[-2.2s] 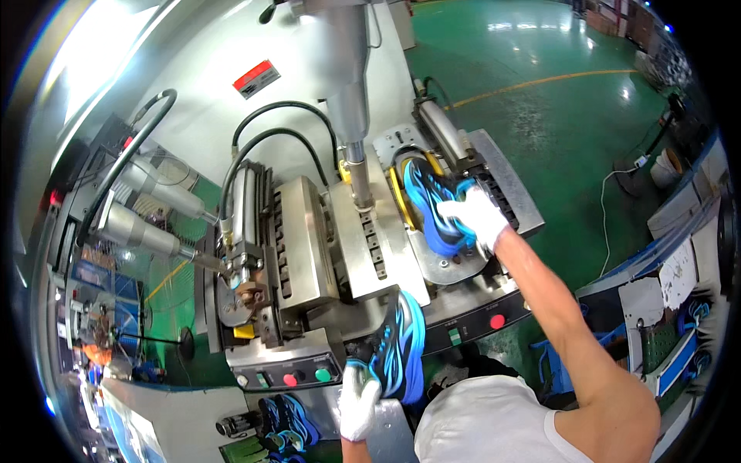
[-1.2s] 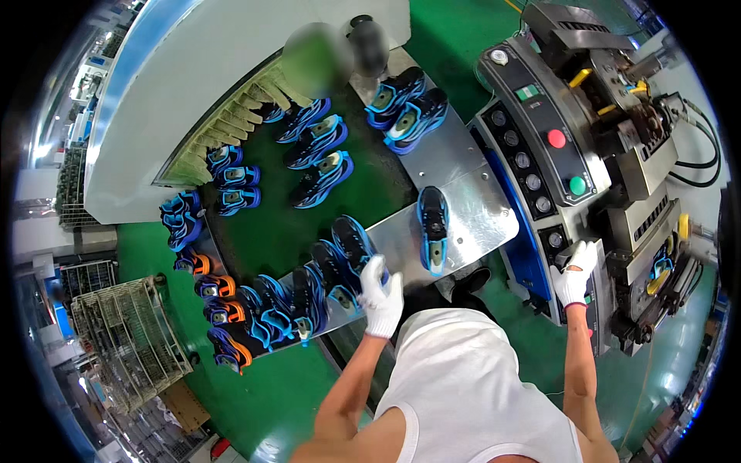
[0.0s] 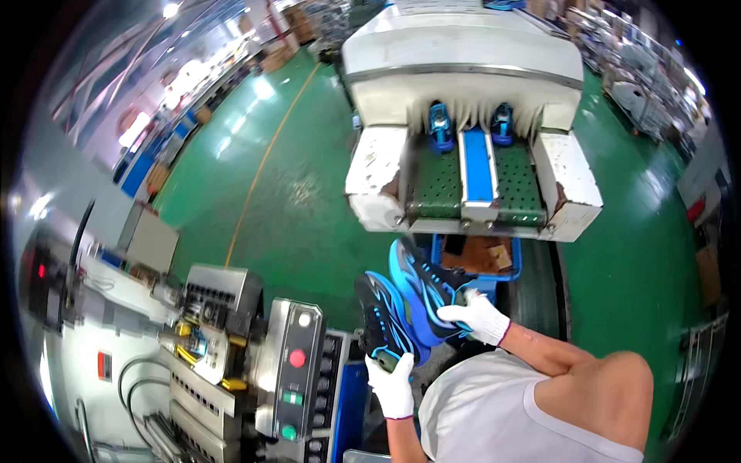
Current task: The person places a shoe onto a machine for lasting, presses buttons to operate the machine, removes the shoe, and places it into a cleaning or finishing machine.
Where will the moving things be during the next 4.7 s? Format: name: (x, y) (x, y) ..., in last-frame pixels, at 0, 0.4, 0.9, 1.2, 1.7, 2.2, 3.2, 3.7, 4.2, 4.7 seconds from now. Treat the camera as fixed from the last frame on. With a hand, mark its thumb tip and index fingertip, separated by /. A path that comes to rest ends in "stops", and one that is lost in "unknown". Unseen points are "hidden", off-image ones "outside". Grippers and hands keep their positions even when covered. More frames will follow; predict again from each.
black and blue sneaker: (431, 292) (516, 175) (501, 146) stops
black and blue sneaker: (384, 321) (440, 166) (435, 150) stops
black and blue sneaker: outside outside outside outside outside outside (241, 448) (211, 443) (186, 417) outside
left hand: (410, 355)/(377, 342) (449, 191)/(426, 174) (388, 362)/(372, 365) outside outside outside outside outside outside outside
right hand: (439, 311)/(446, 299) (509, 181)/(530, 168) (399, 302)/(389, 283) (412, 349)/(400, 335) (384, 431)/(367, 420) outside (250, 448)/(249, 441) (206, 447)/(206, 445) (184, 427)/(186, 426) (313, 454)/outside

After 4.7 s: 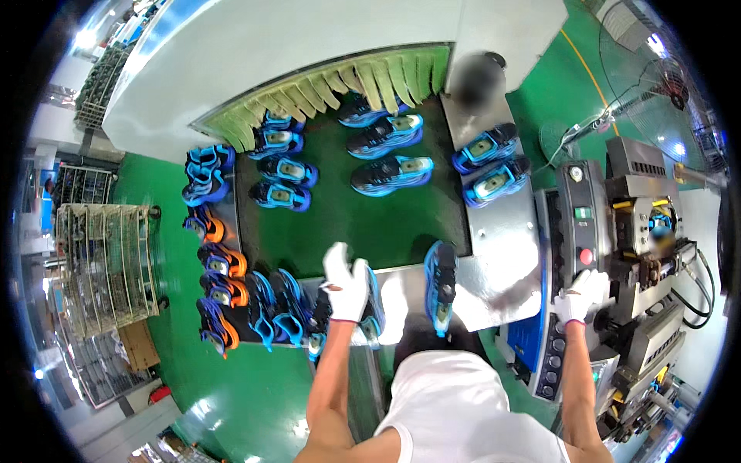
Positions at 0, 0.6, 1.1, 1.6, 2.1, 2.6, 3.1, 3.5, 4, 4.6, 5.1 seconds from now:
black and blue sneaker: (652, 390) (652, 390) (652, 390) (652, 390) (652, 390) (652, 390) (626, 362) (636, 385) (520, 330) (490, 287) (487, 282)
black and blue sneaker: (440, 286) (440, 286) (440, 286) (440, 286) (440, 286) (440, 286) (440, 286) (440, 286) (440, 286) (440, 286) (446, 268)
black and blue sneaker: (280, 196) (287, 199) (571, 327) (571, 452) (582, 459) (593, 454) (569, 462) (603, 451) (635, 364) (654, 385) (654, 385)
left hand: (360, 264)/(339, 246) (275, 193)/(272, 192) (543, 354)/(550, 347) (614, 391)/(623, 376) (616, 375)/(628, 364) (639, 391)/(647, 375) (625, 364)/(633, 347) (639, 370)/(637, 364) (500, 325)/(501, 301) (477, 309)/(468, 282) (444, 300)/(430, 274)
right hand: (562, 295)/(590, 270) (498, 328)/(519, 311) (513, 337)/(532, 325) (556, 446)/(560, 433) (564, 452)/(565, 441) (570, 445)/(573, 439) (546, 451)/(546, 445) (578, 446)/(578, 445) (631, 358)/(628, 360) (564, 352)/(589, 346) (463, 299)/(474, 305)

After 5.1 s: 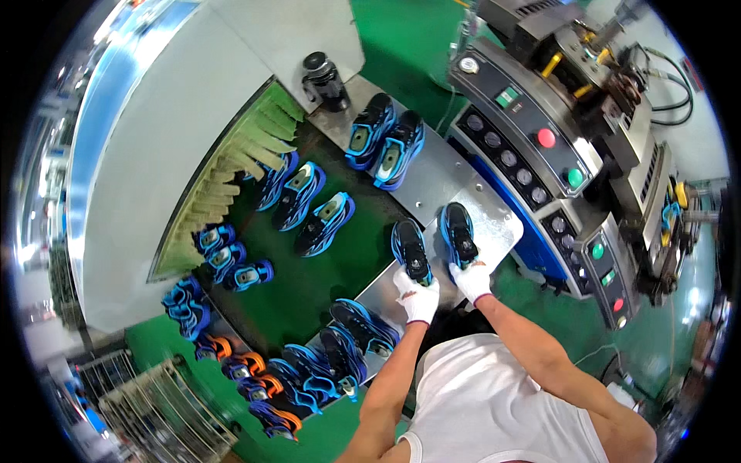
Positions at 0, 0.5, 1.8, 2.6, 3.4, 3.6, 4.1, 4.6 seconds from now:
black and blue sneaker: (459, 235) (533, 309) outside hidden hidden hidden hidden hidden
black and blue sneaker: (596, 52) (596, 52) (596, 52) (596, 52) (596, 52) (596, 52) (560, 57) (583, 51)
black and blue sneaker: (411, 251) (512, 278) (587, 453) stops
black and blue sneaker: (325, 223) (325, 223) (325, 223) (354, 242) (638, 232) (654, 223) (661, 206) (646, 183)
left hand: (432, 277)/(404, 265) (504, 310)/(495, 273) (521, 288)/(519, 275) (352, 240)/(348, 235) (548, 128)/(546, 98) (577, 101)/(580, 77) (554, 66)/(546, 46) (579, 51)/(555, 20)
right hand: (449, 265)/(464, 261) (525, 319)/(530, 325) (567, 359)/(578, 354) (508, 284)/(516, 263) (626, 261)/(616, 223) (641, 248)/(630, 220) (648, 239)/(636, 206) (640, 210)/(636, 190)

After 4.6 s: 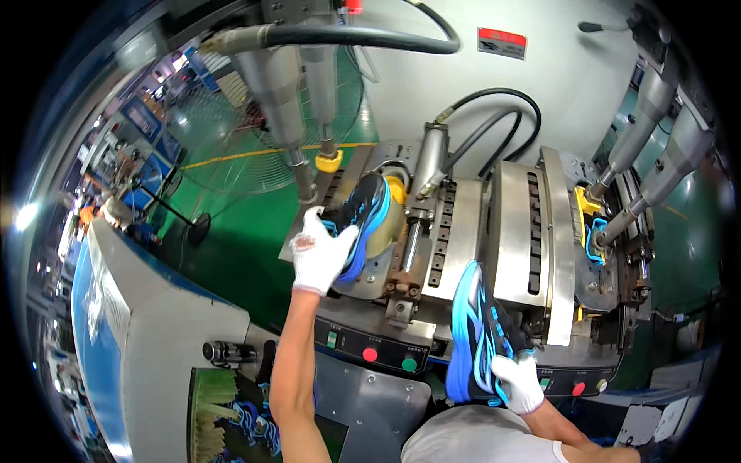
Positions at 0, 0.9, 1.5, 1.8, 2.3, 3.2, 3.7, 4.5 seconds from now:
black and blue sneaker: (359, 226) (346, 436) (347, 447) (347, 447) (347, 447) hidden hidden hidden
black and blue sneaker: (597, 238) (597, 238) (597, 238) (597, 238) (597, 238) (597, 238) (575, 254) (565, 298)
black and blue sneaker: (484, 338) (398, 198) (392, 187) (392, 187) (392, 187) hidden hidden hidden
black and blue sneaker: outside outside outside outside (309, 453) (595, 395) (607, 390) (609, 306)
left hand: (355, 229)/(321, 211) (370, 440)/(352, 446) outside outside outside/(318, 462) (583, 278)/(566, 249) (568, 248)/(555, 235) (528, 322)/(524, 304)
right hand: (494, 364)/(494, 327) (378, 197)/(382, 199) (424, 350)/(410, 311) (438, 389)/(428, 356) outside/(339, 451) (588, 418)/(592, 392) (589, 413)/(588, 401) (604, 323)/(606, 314)

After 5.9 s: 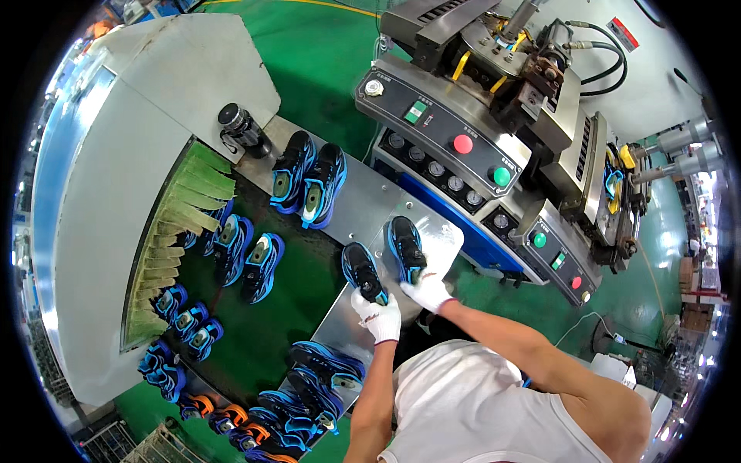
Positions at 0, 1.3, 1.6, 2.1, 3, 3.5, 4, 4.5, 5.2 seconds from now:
black and blue sneaker: (364, 275) (624, 433) (632, 410) stops
black and blue sneaker: (406, 249) (561, 454) hidden hidden hidden hidden hidden hidden hidden
black and blue sneaker: (503, 45) (503, 45) (503, 45) (503, 45) (503, 45) (503, 45) (503, 45) (480, 51) (499, 48)
black and blue sneaker: (263, 266) hidden hidden (268, 272) (417, 277) (570, 225) (584, 193) (588, 186) (573, 143)
left hand: (388, 296)/(359, 288) (593, 416)/(607, 405) (567, 393)/(577, 380) (256, 259)/(232, 265) (438, 258)/(430, 236) (464, 175)/(459, 151) (476, 97)/(476, 80) (470, 66)/(467, 41) (475, 61)/(466, 31)
right hand: (407, 281)/(425, 252) (566, 450)/outside (597, 430)/(601, 442) (500, 316)/(513, 301) (420, 286)/(421, 261) (570, 248)/(550, 221) (574, 221)/(553, 187) (580, 227)/(563, 191) (565, 170)/(559, 156)

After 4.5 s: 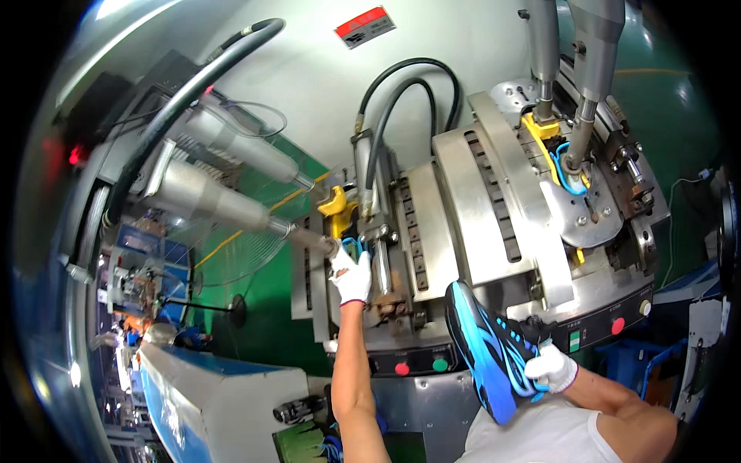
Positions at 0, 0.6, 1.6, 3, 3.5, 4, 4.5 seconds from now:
black and blue sneaker: (351, 245) (328, 299) (425, 440) (444, 436) (444, 436) hidden hidden
black and blue sneaker: (567, 167) (567, 167) (567, 167) (567, 167) (567, 167) (554, 191) (542, 195)
black and blue sneaker: (496, 351) (440, 330) (371, 233) (342, 231) (342, 231) hidden hidden
black and blue sneaker: outside outside outside outside (548, 425) (646, 341) (631, 323)
left hand: (364, 253)/(340, 237) (343, 305)/(312, 294) (448, 431)/(430, 437) outside (485, 416)/(464, 398) (554, 193)/(532, 181) (521, 216)/(517, 204)
right hand: (525, 373)/(500, 332) (476, 333)/(469, 308) (361, 215)/(367, 215) outside/(418, 461) (550, 423)/(549, 397) (632, 369)/(631, 348) (628, 343)/(619, 340)

